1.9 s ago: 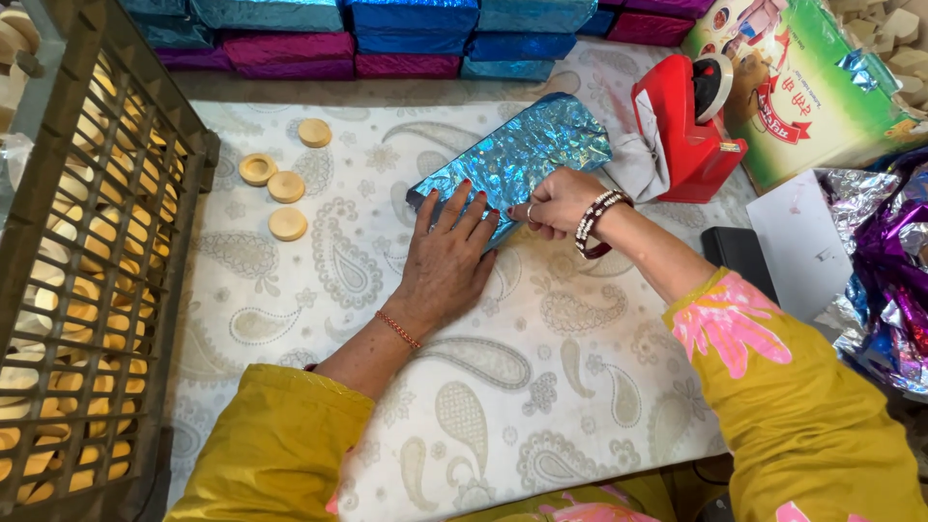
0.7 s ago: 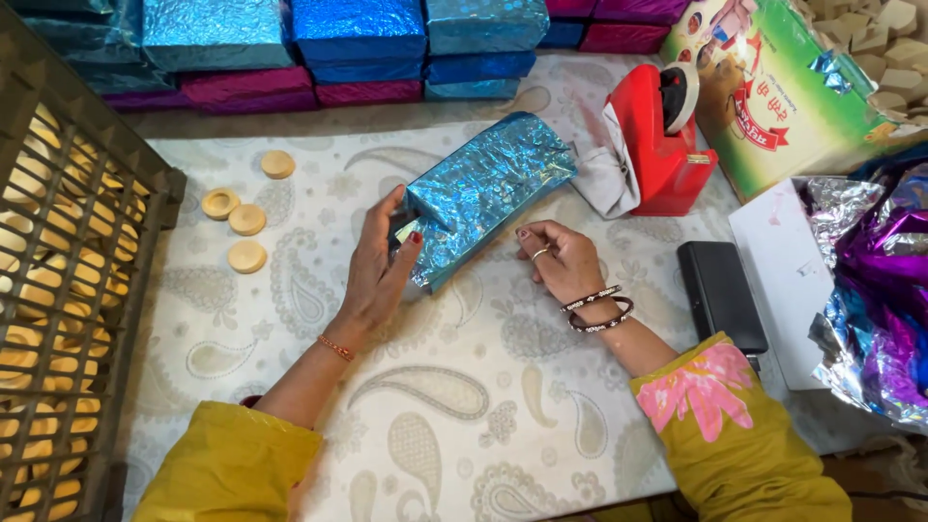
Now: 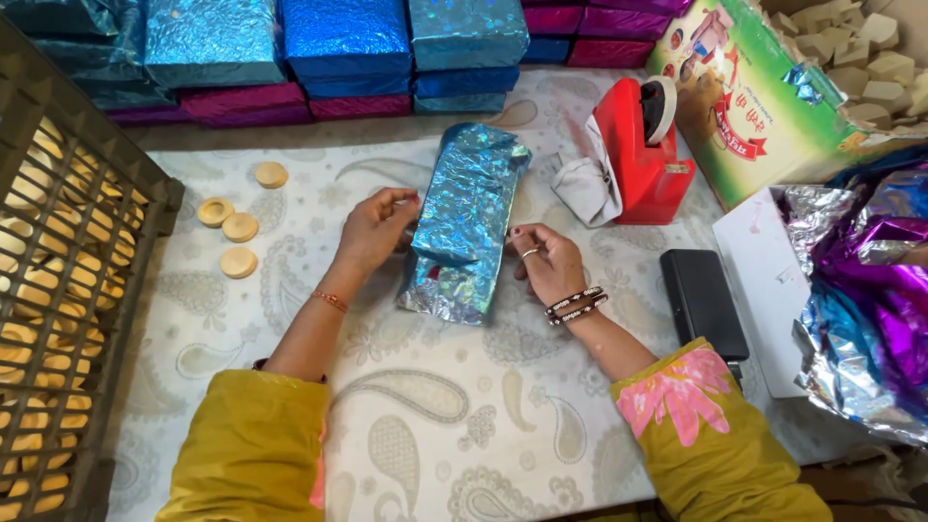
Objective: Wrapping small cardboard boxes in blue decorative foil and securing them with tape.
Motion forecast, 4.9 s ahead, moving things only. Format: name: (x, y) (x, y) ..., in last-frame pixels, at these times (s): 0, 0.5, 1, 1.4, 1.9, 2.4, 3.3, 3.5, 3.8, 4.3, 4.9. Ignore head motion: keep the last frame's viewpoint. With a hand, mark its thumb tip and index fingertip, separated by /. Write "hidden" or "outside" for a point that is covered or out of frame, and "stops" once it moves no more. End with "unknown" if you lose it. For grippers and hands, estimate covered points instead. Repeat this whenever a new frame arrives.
box wrapped in blue foil: (467, 218) (469, 214) (476, 197) (489, 191) (515, 240) (503, 225) (505, 247) (506, 249) (514, 250) (503, 249) (504, 233)
left hand: (409, 198)/(416, 196) (446, 222)/(430, 203) (452, 250)/(422, 167) (459, 259)/(451, 172) (461, 242)/(473, 204) (469, 257)/(462, 198) (454, 246)/(475, 219) (470, 264)/(490, 216) (473, 265)/(487, 229) (470, 232)/(468, 213) (500, 257)/(452, 169)
right hand: (514, 236)/(508, 238) (514, 236)/(511, 232) (524, 237)/(526, 217) (533, 240)/(540, 220) (529, 253)/(577, 193) (528, 256)/(551, 200) (524, 279)/(559, 202) (525, 284)/(558, 203) (529, 285)/(555, 205) (518, 280)/(554, 201) (527, 252)/(560, 189)

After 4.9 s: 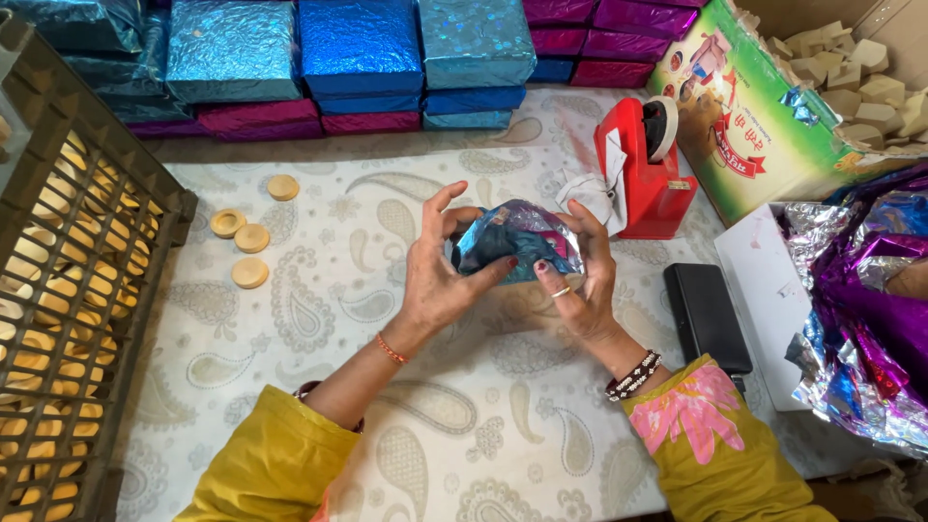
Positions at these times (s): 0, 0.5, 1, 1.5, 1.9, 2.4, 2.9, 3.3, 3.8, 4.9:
box wrapped in blue foil: (518, 245) (514, 239) (516, 244) (517, 244) (508, 244) (503, 238) (499, 213) (504, 208) (510, 206) (513, 225)
left hand: (514, 269)/(468, 182) (513, 252)/(496, 229) (511, 257)/(498, 237) (512, 255)/(497, 237) (512, 256)/(495, 238) (512, 252)/(492, 231) (491, 237)/(451, 195) (480, 224)/(451, 212) (485, 215)/(480, 201) (490, 223)/(504, 205)
right hand: (540, 265)/(572, 203) (550, 258)/(578, 239) (568, 252)/(591, 251) (565, 261)/(585, 228) (543, 257)/(562, 246) (545, 250)/(545, 238) (537, 211)/(529, 181) (535, 209)/(530, 182) (534, 209)/(531, 188) (542, 219)/(537, 198)

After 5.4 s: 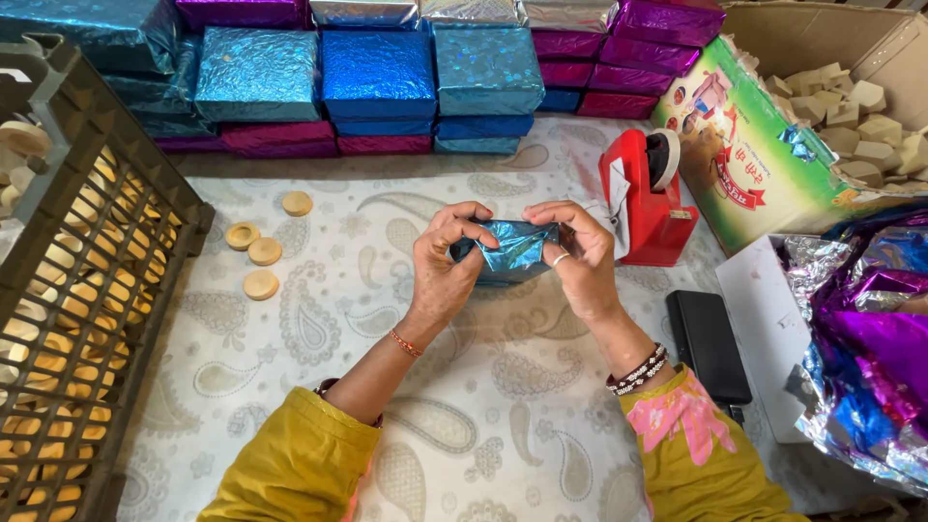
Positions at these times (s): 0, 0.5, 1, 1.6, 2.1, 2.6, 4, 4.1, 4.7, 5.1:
left hand: (479, 252)/(494, 247) (478, 251)/(492, 245) (482, 251)/(492, 225) (484, 248)/(491, 234) (478, 251)/(490, 242) (476, 244)/(486, 238) (490, 256)/(495, 241) stops
right hand: (548, 252)/(536, 226) (520, 265)/(523, 227) (521, 253)/(524, 230) (526, 248)/(531, 229) (534, 245)/(533, 238) (520, 270)/(519, 231) (528, 252)/(527, 231) (529, 251)/(529, 232) (656, 196)/(654, 190) (692, 199)/(698, 201)

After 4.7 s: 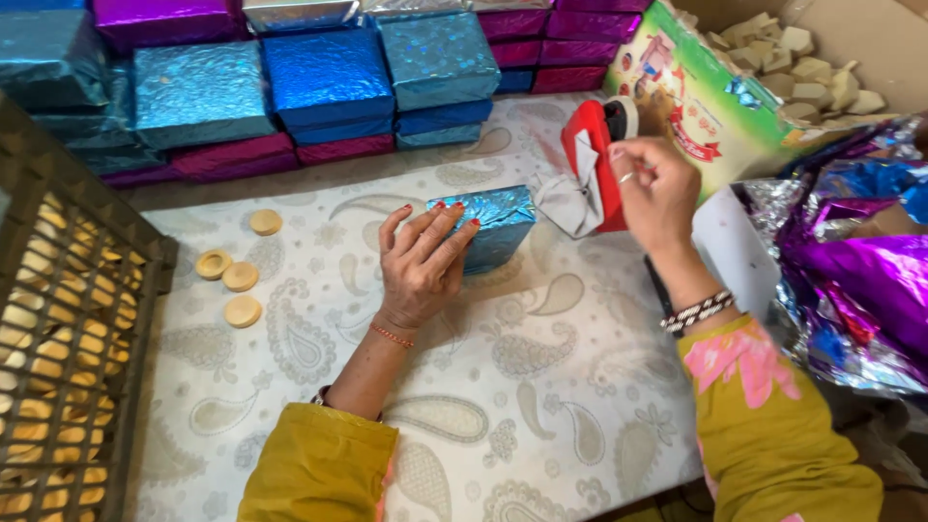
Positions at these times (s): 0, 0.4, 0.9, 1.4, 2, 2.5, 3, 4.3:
piece of clear tape: hidden hidden (632, 155) (636, 144) (638, 164) (639, 166) (643, 169) (646, 181)
right hand: (619, 156)/(616, 150) (651, 155)/(657, 156) (639, 164)/(639, 167) (646, 151)/(645, 150) (650, 172)/(655, 161) (648, 180)/(652, 176) (657, 166)/(650, 188) (647, 187)/(647, 195)

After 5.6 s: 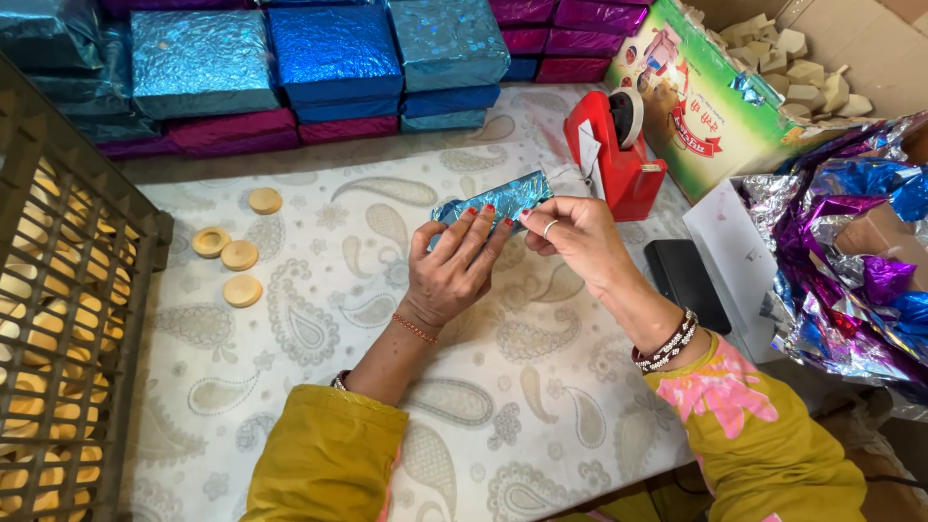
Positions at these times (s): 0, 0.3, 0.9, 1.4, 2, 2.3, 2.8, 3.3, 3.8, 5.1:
box wrapped in blue foil: (496, 206) (495, 209) (501, 207) (501, 203) (492, 207) (488, 204) (482, 185) (512, 178) (541, 165) (525, 225)
left hand: (482, 240)/(504, 218) (486, 243)/(508, 223) (502, 244)/(514, 203) (486, 232)/(498, 192) (487, 234)/(436, 176) (483, 233)/(443, 196) (452, 200)/(425, 177) (482, 217)/(464, 194) (462, 214)/(448, 186) (526, 245)/(501, 207)
right hand: (528, 216)/(525, 225) (528, 221)/(528, 231) (528, 221)/(531, 240) (519, 236)/(512, 243) (525, 226)/(516, 245) (535, 221)/(519, 241) (547, 228)/(537, 221) (538, 229)/(519, 229) (594, 194)/(575, 177) (554, 230)/(553, 196)

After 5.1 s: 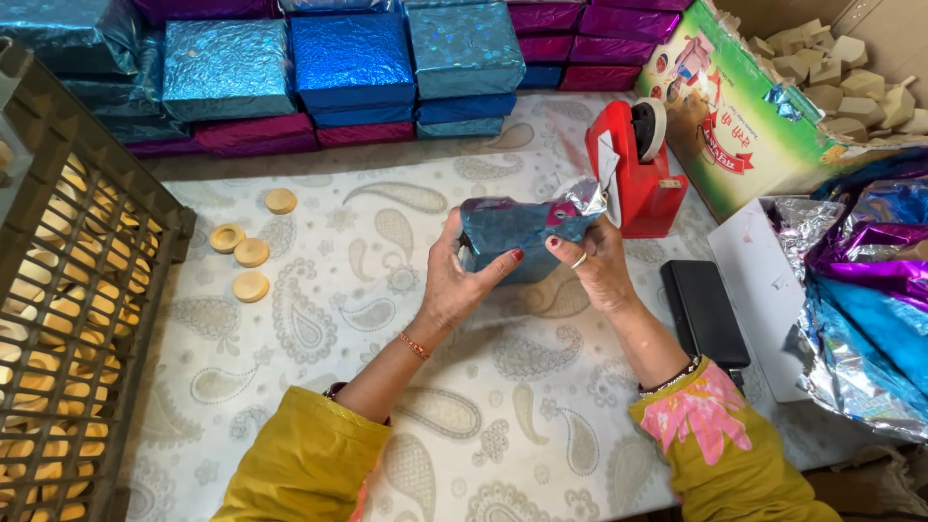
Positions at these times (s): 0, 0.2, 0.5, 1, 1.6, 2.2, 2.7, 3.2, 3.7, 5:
box wrapped in blue foil: (523, 235) (522, 234) (520, 230) (514, 238) (520, 225) (524, 232) (525, 238) (524, 243) (506, 228) (517, 231)
left hand: (520, 257)/(497, 216) (522, 256)/(493, 209) (519, 255)/(481, 196) (550, 268)/(524, 240) (521, 270)/(485, 214) (514, 251)/(477, 191) (519, 248)/(494, 215) (516, 252)/(506, 229) (503, 229)/(491, 210) (529, 252)/(503, 239)
right hand: (553, 242)/(557, 206) (553, 244)/(560, 201) (536, 258)/(547, 201) (510, 268)/(541, 230) (526, 256)/(550, 216) (544, 252)/(550, 216) (542, 246)/(545, 219) (537, 248)/(538, 230) (558, 243)/(581, 214) (549, 248)/(562, 227)

